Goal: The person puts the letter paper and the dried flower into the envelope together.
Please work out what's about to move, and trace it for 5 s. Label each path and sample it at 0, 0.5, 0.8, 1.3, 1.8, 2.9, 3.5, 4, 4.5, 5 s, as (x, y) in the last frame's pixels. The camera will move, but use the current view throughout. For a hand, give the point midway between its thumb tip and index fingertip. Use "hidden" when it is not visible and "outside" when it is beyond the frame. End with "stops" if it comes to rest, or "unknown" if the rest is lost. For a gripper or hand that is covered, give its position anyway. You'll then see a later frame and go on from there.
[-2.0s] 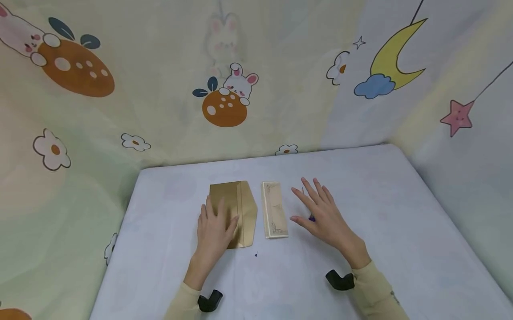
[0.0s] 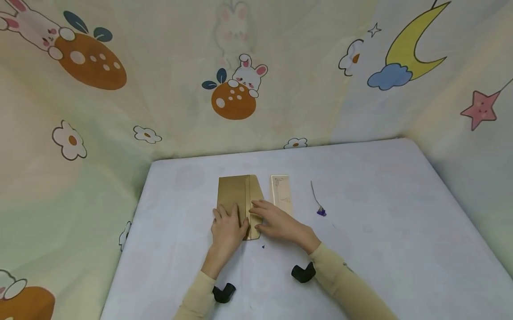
left hand: (242, 213) (243, 211) (245, 210) (248, 215) (247, 227) stops
right hand: (255, 220) (254, 221) (253, 221) (253, 220) (253, 220) (278, 200) (284, 199) (286, 197) stops

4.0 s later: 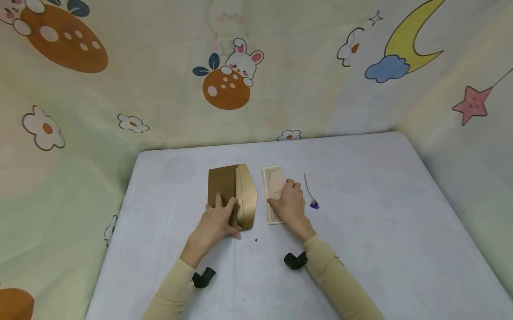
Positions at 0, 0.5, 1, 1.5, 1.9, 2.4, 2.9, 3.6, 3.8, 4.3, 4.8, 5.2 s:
folded cream letter paper: (275, 195) (276, 196) (275, 195) (275, 193) (267, 194) (252, 195) (244, 194) (236, 196) (235, 197) (234, 195) hidden hidden
right hand: (280, 191) (284, 191) (282, 192) (281, 189) (271, 189) (257, 191) (248, 191) (240, 194) (238, 195) (237, 194) (238, 195) (245, 196)

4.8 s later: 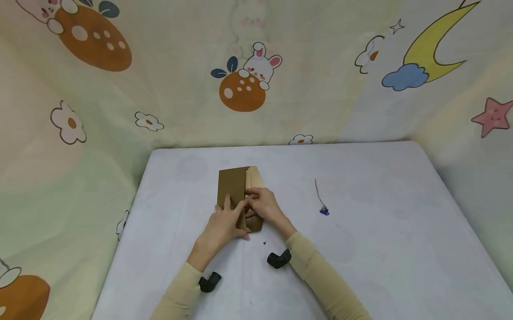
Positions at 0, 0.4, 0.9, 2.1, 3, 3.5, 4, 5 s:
dried purple flower: (319, 199) (319, 199) (319, 199) (321, 198) (315, 196) (305, 195) (282, 198) (248, 201)
right hand: (249, 196) (256, 198) (284, 198) (327, 205) (323, 202) (310, 201) (287, 204) (252, 207)

